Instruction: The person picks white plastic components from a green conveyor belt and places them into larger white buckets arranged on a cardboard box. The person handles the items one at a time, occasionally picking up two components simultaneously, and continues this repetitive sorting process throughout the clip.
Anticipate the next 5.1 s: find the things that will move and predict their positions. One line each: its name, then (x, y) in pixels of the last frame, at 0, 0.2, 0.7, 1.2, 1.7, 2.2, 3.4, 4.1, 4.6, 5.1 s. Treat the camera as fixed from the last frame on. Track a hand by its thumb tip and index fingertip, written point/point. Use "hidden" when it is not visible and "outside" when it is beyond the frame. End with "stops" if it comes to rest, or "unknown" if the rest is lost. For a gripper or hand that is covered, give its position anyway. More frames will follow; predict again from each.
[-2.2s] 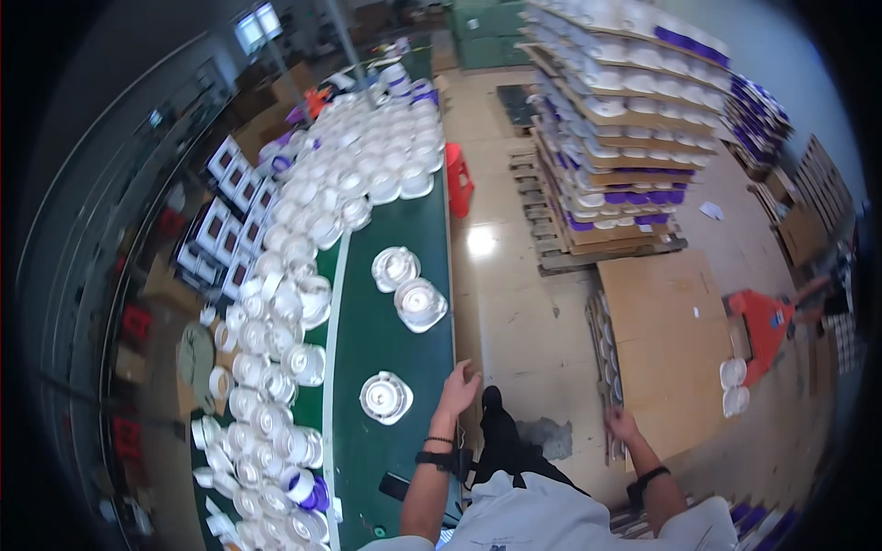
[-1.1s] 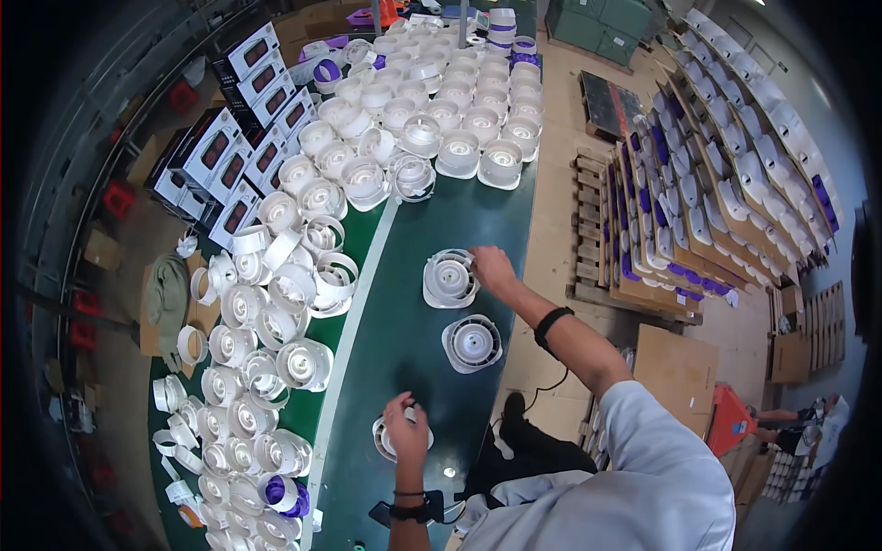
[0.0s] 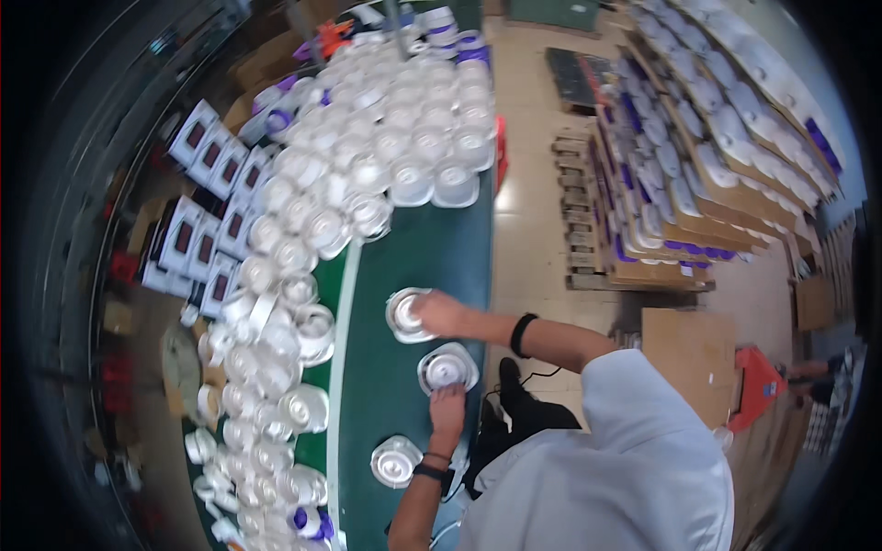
white plastic housing: (411, 315) (416, 317) (551, 396) (634, 438) (638, 507) (729, 410) (726, 410) (735, 413) stops
white plastic housing: (448, 371) (446, 375) hidden hidden hidden (724, 358) (725, 376) (724, 376) (730, 380) (729, 383)
left hand: (458, 398)/(458, 392) (454, 396)/(452, 390) (497, 371)/(492, 360) (576, 383)/(575, 369) (619, 366)/(618, 352) (714, 363)/(720, 360) (717, 376)/(723, 378) (716, 376)/(722, 378) (720, 384)/(730, 382) (692, 376)/(695, 367)
right hand: (422, 319)/(421, 314) (427, 326)/(427, 321) (477, 292)/(477, 289) (622, 436)/(629, 435) (623, 501)/(628, 507) (718, 408)/(716, 405) (719, 398)/(720, 397) (719, 438)/(721, 435) stops

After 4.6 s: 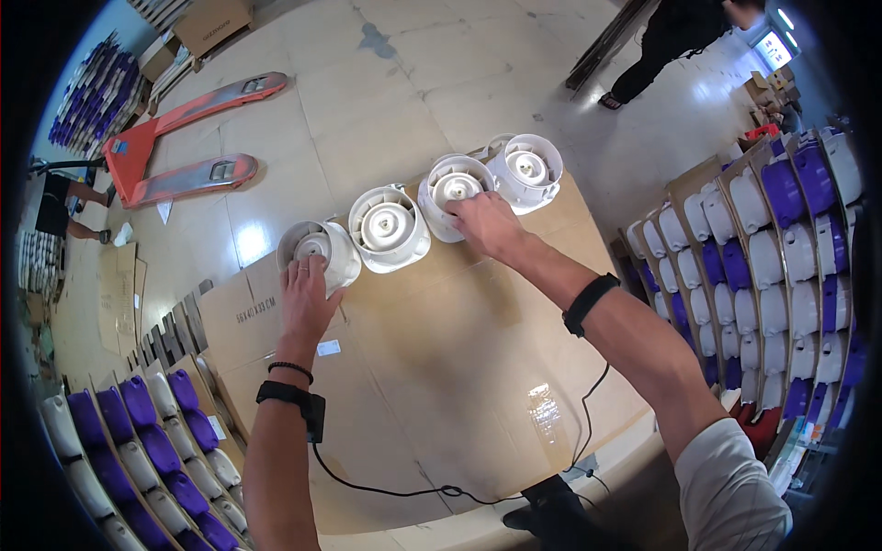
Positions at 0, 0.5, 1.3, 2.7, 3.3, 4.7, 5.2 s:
left hand: (338, 292)/(322, 261) (380, 535)/(357, 531) outside outside outside stops
right hand: (462, 221)/(456, 213) (463, 213)/(461, 193) outside outside outside stops

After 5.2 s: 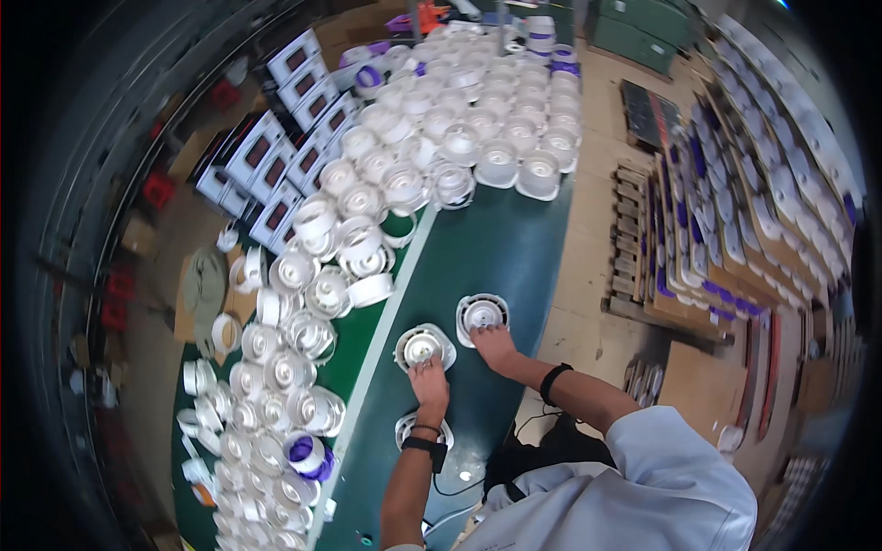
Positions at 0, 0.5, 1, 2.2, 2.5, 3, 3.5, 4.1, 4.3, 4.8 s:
white plastic housing: (423, 351) (413, 344) (541, 338) (685, 482) (685, 482) (688, 483) (688, 483) hidden hidden hidden
white plastic housing: (482, 320) (475, 314) (615, 378) (672, 509) (673, 508) (674, 508) (674, 508) hidden hidden hidden
white plastic housing: (317, 410) (317, 410) hidden hidden hidden hidden hidden (323, 382) stops
left hand: (439, 374)/(438, 363) (428, 368)/(423, 354) (536, 356)/(536, 342) (678, 479)/(678, 483) (677, 478)/(678, 483) (679, 483)/(690, 480) (574, 364)/(567, 357) (343, 398)/(326, 387) (344, 396)/(336, 384) (349, 383)/(344, 375)
right hand: (483, 340)/(479, 334) (461, 332)/(462, 330) (594, 386)/(598, 377) (664, 508)/(666, 505) (664, 508)/(666, 505) (666, 509)/(674, 512) (645, 443)/(647, 438) (399, 372)/(394, 366) (378, 376)/(375, 369) (389, 378)/(386, 373)

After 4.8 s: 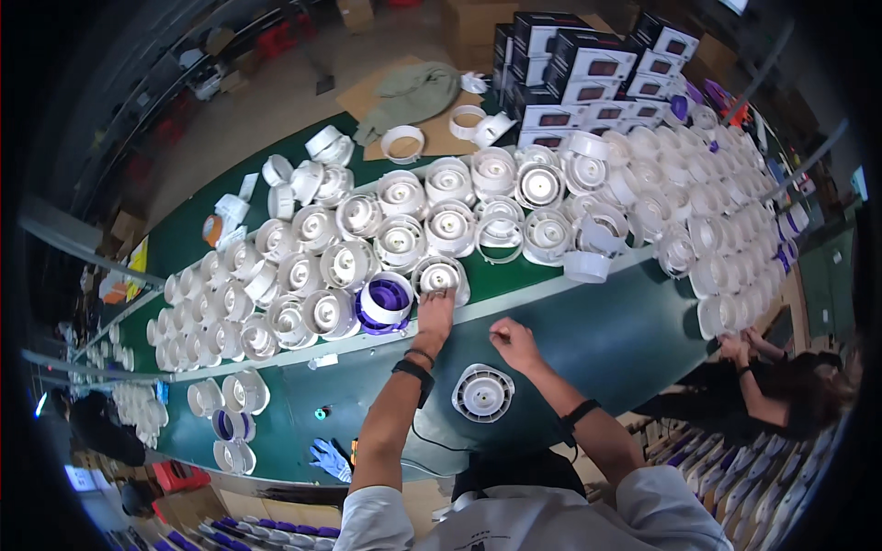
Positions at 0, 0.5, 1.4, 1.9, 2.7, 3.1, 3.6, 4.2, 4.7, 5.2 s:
white plastic housing: (440, 281) (450, 301) (399, 389) (393, 389) (396, 390) (394, 392) (394, 395) (395, 385) (406, 394) (420, 417)
purple plastic housing: (384, 303) (384, 303) (384, 303) (393, 302) (403, 306) (415, 305) (418, 305) (438, 303) (565, 430) (553, 440)
white plastic ring: (386, 298) (386, 298) (410, 292) (375, 304) (389, 308) (402, 309) (404, 309) (425, 305) (572, 445) (560, 456)
left hand: (452, 299)/(455, 289) (466, 317)/(470, 300) (424, 409)/(424, 398) (423, 406)/(423, 399) (424, 404)/(424, 399) (427, 402)/(426, 394) (442, 392)/(438, 384) (431, 389)/(430, 384) (412, 397)/(411, 383) (430, 382)/(425, 364)
right hand: (497, 335)/(499, 329) (513, 344)/(512, 341) (427, 313)/(423, 292) (403, 325)/(393, 317) (413, 326)/(405, 316) (425, 325)/(420, 311) (439, 317)/(435, 298) (446, 322)/(448, 302) (535, 421)/(539, 409) (521, 402)/(522, 402)

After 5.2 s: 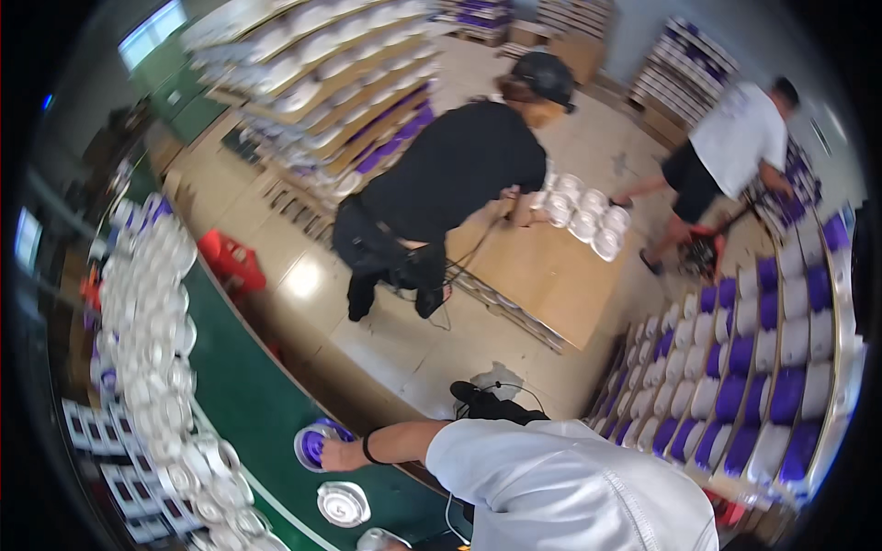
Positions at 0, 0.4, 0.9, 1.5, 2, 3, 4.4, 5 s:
white plastic housing: (382, 541) (443, 457) (520, 320) (571, 249) stops
purple plastic housing: (322, 445) (466, 360) (588, 322) (593, 271) (593, 271) (598, 266) stops
white plastic ring: (320, 445) (468, 353) (593, 317) (596, 269) stops
left hand: (373, 528)/(362, 537) (373, 507)/(367, 502) (503, 352)/(506, 337) (559, 264)/(563, 264) (561, 265)/(565, 263) outside outside outside
right hand: (335, 461)/(336, 458) (457, 386)/(459, 379) (575, 336)/(577, 329) (582, 286)/(581, 283) (582, 287)/(582, 285) (465, 418)/(456, 414) outside outside

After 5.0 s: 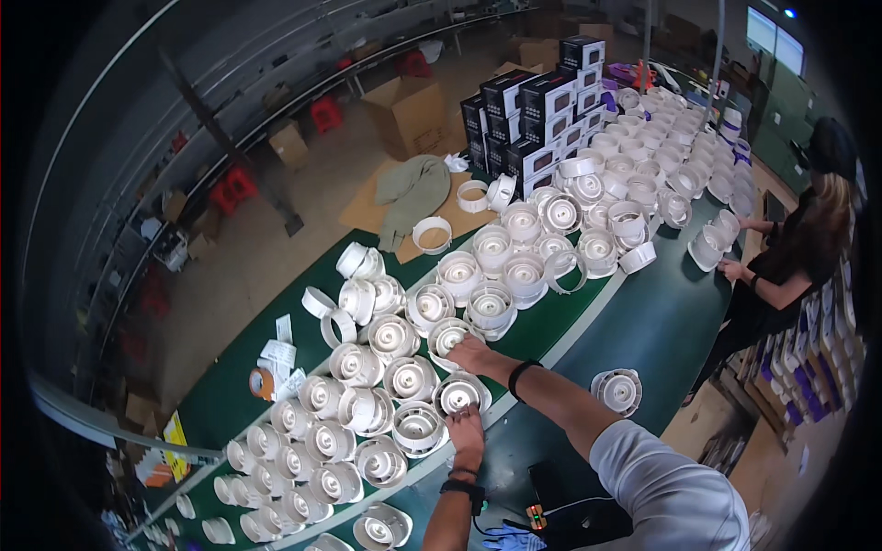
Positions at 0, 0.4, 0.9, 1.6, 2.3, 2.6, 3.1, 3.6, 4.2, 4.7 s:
white plastic housing: (462, 398) (474, 386) (699, 453) (746, 502) (742, 513) (743, 516) (743, 516) hidden hidden hidden
white plastic housing: (455, 343) (505, 314) (721, 500) (727, 540) (723, 539) (726, 539) (726, 539) hidden hidden hidden
white plastic housing: (419, 427) hidden hidden hidden hidden hidden hidden (445, 394) (458, 398) (459, 396)
white plastic housing: (411, 380) (411, 380) (411, 380) (411, 380) (411, 380) (411, 380) (411, 380) (411, 380) (455, 345) (457, 341)
left hand: (470, 417)/(471, 409) (477, 419)/(467, 404) (666, 471)/(674, 453) (739, 497)/(741, 501) (738, 506)/(739, 510) (732, 517)/(747, 511) (641, 454)/(639, 449) (460, 415)/(455, 399) (470, 416)/(470, 406) (474, 411)/(472, 401)
right hand: (459, 362)/(452, 361) (491, 347)/(484, 335) (696, 506)/(703, 502) (724, 529)/(725, 528) (721, 527)/(724, 528) (720, 535)/(724, 539) (662, 501)/(664, 494) (538, 420)/(536, 405) (469, 363)/(464, 362) (467, 360)/(463, 358)

